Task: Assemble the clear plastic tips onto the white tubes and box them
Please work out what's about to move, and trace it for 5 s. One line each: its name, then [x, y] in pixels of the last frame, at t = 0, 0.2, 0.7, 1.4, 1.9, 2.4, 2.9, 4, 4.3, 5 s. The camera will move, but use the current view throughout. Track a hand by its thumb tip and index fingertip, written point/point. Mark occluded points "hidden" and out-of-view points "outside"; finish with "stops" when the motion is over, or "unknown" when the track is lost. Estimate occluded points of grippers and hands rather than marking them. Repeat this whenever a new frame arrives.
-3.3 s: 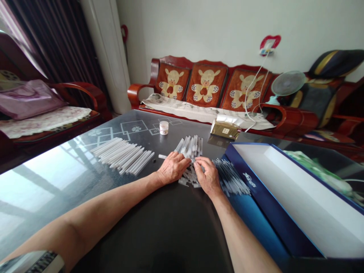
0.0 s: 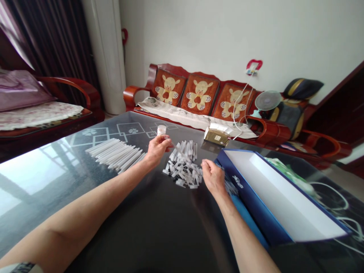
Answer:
white plastic tube: [164, 142] [169, 147] [180, 160] [173, 159] [169, 158] [154, 148] [136, 153] hidden hidden hidden
white plastic tube: hidden hidden hidden hidden hidden hidden hidden [169, 149] [167, 148] [175, 161]
thin dark pen refill: [202, 163] [190, 158] hidden hidden hidden hidden hidden hidden hidden hidden
left hand: [173, 139]/[169, 138] [177, 144]/[173, 142] [185, 163]/[183, 162] [183, 159]/[181, 166] [176, 155]/[176, 158] [159, 148]/[158, 150] [148, 153]/[147, 153] [174, 147]/[171, 146] [174, 147]/[175, 144] [189, 166]/[189, 161]
right hand: [204, 163]/[201, 162] [197, 158]/[196, 161] [195, 159]/[196, 159] [213, 155]/[211, 156] [198, 168]/[197, 165] [194, 167]/[195, 166] [196, 167]/[195, 166] [198, 166]/[195, 167] [200, 165]/[196, 163] [195, 165]/[192, 164]

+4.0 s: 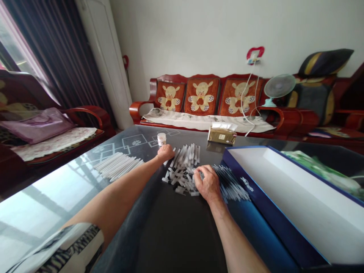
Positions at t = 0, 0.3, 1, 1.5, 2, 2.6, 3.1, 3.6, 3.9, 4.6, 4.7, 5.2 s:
white plastic tube: [170, 155] [165, 156] [173, 167] [174, 168] [173, 167] [173, 167] [173, 167] [173, 167] [173, 167] [169, 166] stops
left hand: [175, 153]/[172, 152] [172, 153]/[174, 150] [187, 172]/[188, 166] [188, 171]/[188, 170] [186, 170]/[186, 169] [186, 170]/[186, 170] [186, 171]/[186, 170] [186, 171]/[185, 170] [186, 171]/[185, 170] [183, 167]/[183, 167] [181, 165]/[181, 164] [181, 165]/[181, 165]
right hand: [197, 171]/[195, 172] [200, 169]/[196, 167] [192, 170]/[191, 169] [192, 169]/[191, 171] [192, 171]/[191, 167] [191, 171]/[191, 166] [191, 170]/[192, 165] [191, 171]/[191, 166] [192, 170]/[190, 170] [191, 172]/[190, 167] [187, 174]/[187, 167] [186, 170]/[185, 165]

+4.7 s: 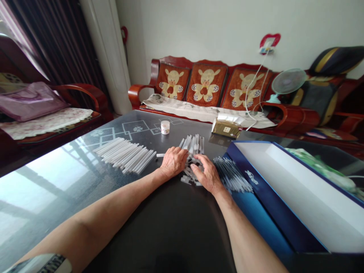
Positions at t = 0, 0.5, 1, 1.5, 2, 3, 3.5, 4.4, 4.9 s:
white plastic tube: [173, 155] [173, 156] [175, 156] [174, 154] [176, 143] [188, 157] [187, 157] [189, 161] [189, 159]
thin dark pen refill: hidden hidden hidden hidden [232, 165] [198, 158] hidden hidden hidden
left hand: [187, 154]/[186, 154] [187, 155]/[187, 155] [192, 160]/[193, 154] [191, 159]/[190, 156] [189, 150]/[195, 147] [195, 159]/[193, 158] [195, 160]/[191, 161] [202, 158]/[196, 168] [199, 160]/[195, 162]
right hand: [194, 165]/[193, 157] [193, 161]/[191, 155] [204, 156]/[201, 157] [194, 160]/[191, 157] [234, 166]/[232, 167] [203, 156]/[205, 155] [202, 153]/[202, 157] [204, 155]/[203, 152] [203, 153]/[205, 155]

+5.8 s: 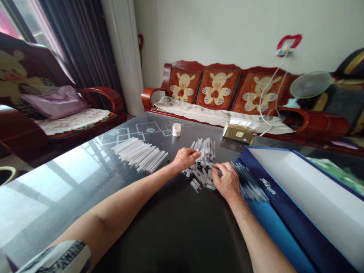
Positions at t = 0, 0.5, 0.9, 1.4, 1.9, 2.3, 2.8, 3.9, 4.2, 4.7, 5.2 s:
white plastic tube: [188, 156] [145, 135] [128, 141] hidden hidden hidden hidden hidden hidden hidden hidden
white plastic tube: hidden hidden hidden [184, 146] [193, 150] [202, 155] [201, 156] [197, 158] stops
left hand: [200, 153]/[198, 158] [155, 136]/[154, 137] [139, 139]/[137, 143] [188, 146]/[187, 146] unknown
right hand: [214, 168]/[213, 167] [214, 168]/[212, 168] [214, 168]/[212, 169] [215, 168]/[212, 169] [216, 168]/[212, 169] [222, 164]/[219, 159] [223, 161]/[219, 165] [218, 164]/[216, 160] [219, 162]/[216, 164] stops

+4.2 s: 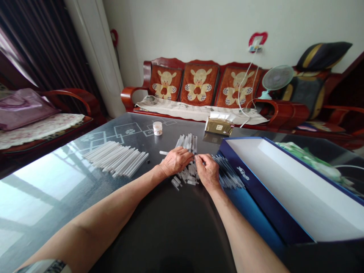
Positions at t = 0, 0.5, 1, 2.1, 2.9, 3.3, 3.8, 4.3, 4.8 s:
white plastic tube: [177, 155] [177, 155] [177, 155] [178, 152] [167, 144] [166, 133] [186, 146] [188, 155] [188, 156]
thin dark pen refill: hidden hidden hidden hidden hidden [219, 165] [200, 153] hidden hidden
left hand: [193, 159]/[192, 158] [193, 159]/[192, 157] [193, 160]/[192, 158] [191, 158]/[193, 156] [182, 149]/[187, 144] [174, 129]/[171, 127] [182, 139]/[180, 137] [192, 156]/[190, 159] [196, 158]/[192, 160]
right hand: [197, 157]/[195, 159] [197, 157]/[195, 159] [198, 156]/[195, 160] [198, 157]/[197, 158] [208, 158]/[206, 158] [219, 165]/[219, 165] [204, 151]/[205, 154] [204, 153]/[206, 150] [205, 149]/[204, 154]

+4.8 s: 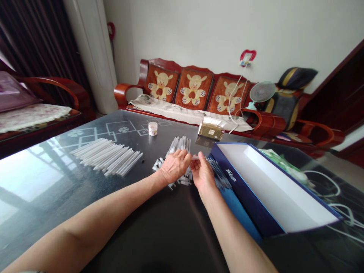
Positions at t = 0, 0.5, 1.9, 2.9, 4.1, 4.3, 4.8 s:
white plastic tube: [183, 158] [183, 157] [170, 152] hidden hidden hidden hidden
white plastic tube: hidden hidden hidden hidden [177, 145] [179, 154] [176, 153]
left hand: [190, 159]/[186, 161] [191, 158]/[188, 162] [180, 151]/[180, 154] unknown
right hand: [199, 151]/[198, 156] [198, 152]/[199, 150] [196, 161]/[192, 158] [192, 162]/[190, 162] [196, 160]/[195, 154] [199, 159]/[198, 152] [197, 157]/[193, 163]

